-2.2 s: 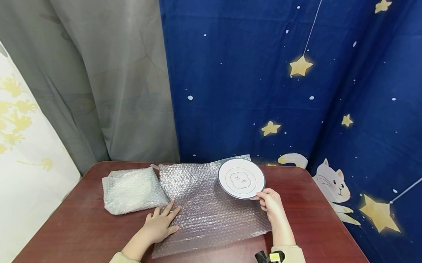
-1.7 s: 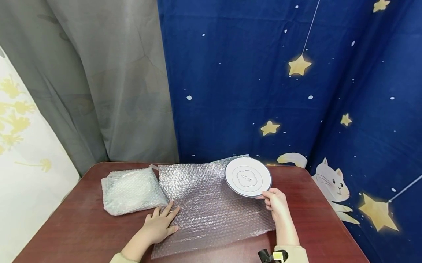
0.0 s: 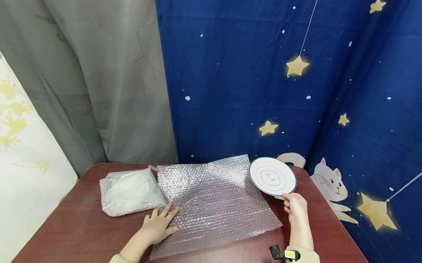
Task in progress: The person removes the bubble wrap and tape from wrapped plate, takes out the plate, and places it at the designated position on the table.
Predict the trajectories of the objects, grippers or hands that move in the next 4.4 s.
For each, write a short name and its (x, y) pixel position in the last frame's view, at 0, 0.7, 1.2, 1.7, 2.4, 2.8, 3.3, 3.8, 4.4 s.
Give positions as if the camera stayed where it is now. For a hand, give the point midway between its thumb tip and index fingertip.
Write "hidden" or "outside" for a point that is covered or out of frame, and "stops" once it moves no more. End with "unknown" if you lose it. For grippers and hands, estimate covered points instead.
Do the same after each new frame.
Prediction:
white plate with blue rim: (272, 177) (282, 179) (286, 183) (290, 185) (290, 188) stops
right hand: (278, 194) (285, 197) (289, 200) (292, 201) (293, 204) (292, 204) stops

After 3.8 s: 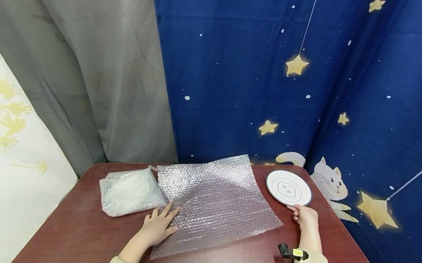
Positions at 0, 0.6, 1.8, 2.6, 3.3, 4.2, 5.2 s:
left hand: (174, 220) (175, 220) (160, 211) (143, 205) (126, 202) (109, 197) (93, 196)
right hand: (291, 205) (291, 206) (288, 209) (273, 194) (234, 188) (193, 190) (162, 203)

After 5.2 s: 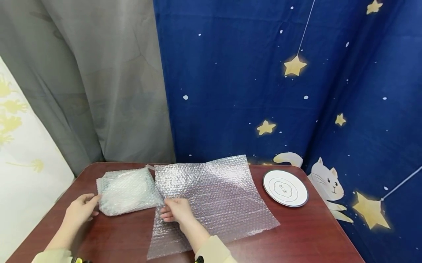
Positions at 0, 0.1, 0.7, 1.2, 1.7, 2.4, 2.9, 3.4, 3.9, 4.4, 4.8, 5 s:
bubble-wrapped plate: (128, 191) (128, 191) (128, 191) (128, 191) (126, 191) (125, 193) (122, 194) (120, 196) (115, 195) (111, 191) (113, 189) (116, 188)
left hand: (90, 195) (89, 196) (89, 195) (89, 192) (91, 195) (94, 201) (92, 205) (90, 210) (85, 212) (81, 211) (83, 209) (85, 208)
right hand: (159, 203) (156, 203) (145, 204) (141, 204) (140, 205) (139, 205) (137, 203) (136, 203) (130, 204) (128, 201) (130, 197) (133, 197)

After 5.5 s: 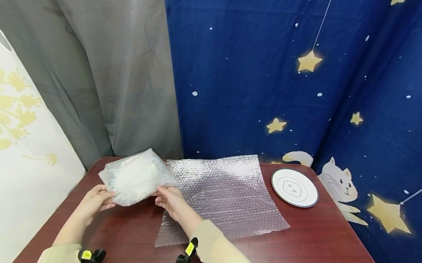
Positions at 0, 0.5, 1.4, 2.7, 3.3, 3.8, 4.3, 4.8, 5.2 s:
bubble-wrapped plate: (136, 178) (142, 179) (155, 176) (186, 173) (203, 175) (210, 180) (212, 182) stops
left hand: (108, 193) (114, 193) (127, 188) (161, 182) (178, 184) (185, 187) (188, 189) stops
right hand: (152, 188) (156, 189) (171, 190) (202, 188) (216, 192) (221, 197) stops

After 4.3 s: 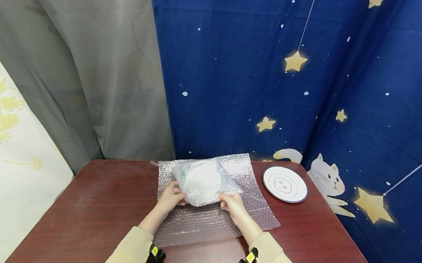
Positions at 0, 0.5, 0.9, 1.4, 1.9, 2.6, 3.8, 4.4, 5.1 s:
right hand: (215, 197) (215, 198) (215, 198) (213, 200) (213, 201) (217, 206) (202, 179) (188, 182) (182, 185)

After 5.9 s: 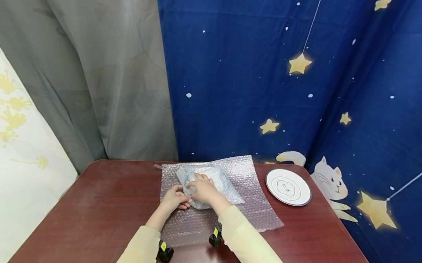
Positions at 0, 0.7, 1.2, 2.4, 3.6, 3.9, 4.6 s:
right hand: (185, 193) (186, 194) (188, 193) (196, 187) (212, 195) (215, 197) (224, 187)

